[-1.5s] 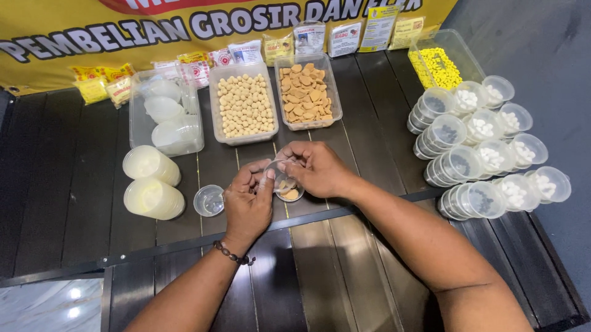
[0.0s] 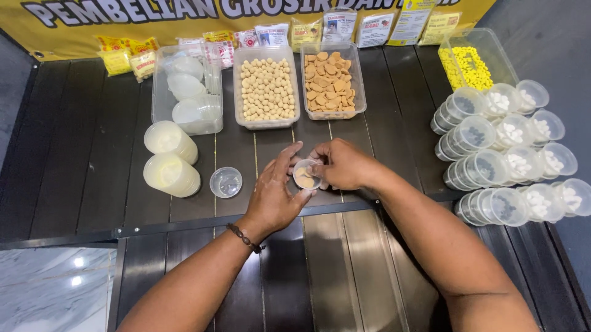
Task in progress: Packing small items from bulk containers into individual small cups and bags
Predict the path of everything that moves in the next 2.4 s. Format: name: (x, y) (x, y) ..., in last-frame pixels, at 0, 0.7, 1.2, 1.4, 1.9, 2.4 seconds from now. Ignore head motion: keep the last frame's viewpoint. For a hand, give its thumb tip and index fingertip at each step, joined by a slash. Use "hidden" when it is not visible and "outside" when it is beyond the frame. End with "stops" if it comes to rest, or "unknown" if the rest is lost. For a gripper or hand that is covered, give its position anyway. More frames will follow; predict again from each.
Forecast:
small clear cup with tan pieces: (307, 177) (297, 159) (296, 166) (296, 163) (295, 165) (296, 171)
round clear plastic lid: (307, 173) (297, 157) (296, 163) (297, 160) (295, 162) (297, 168)
left hand: (311, 192)/(301, 144) (293, 158)/(287, 144) (289, 154)/(291, 156) (291, 157)/(283, 147) (288, 157)/(291, 151) (290, 159)/(291, 162)
right hand: (314, 171)/(312, 169) (304, 156)/(302, 147) (300, 162)/(297, 153) (302, 157)/(299, 147) (301, 161)/(301, 153) (297, 160)/(301, 158)

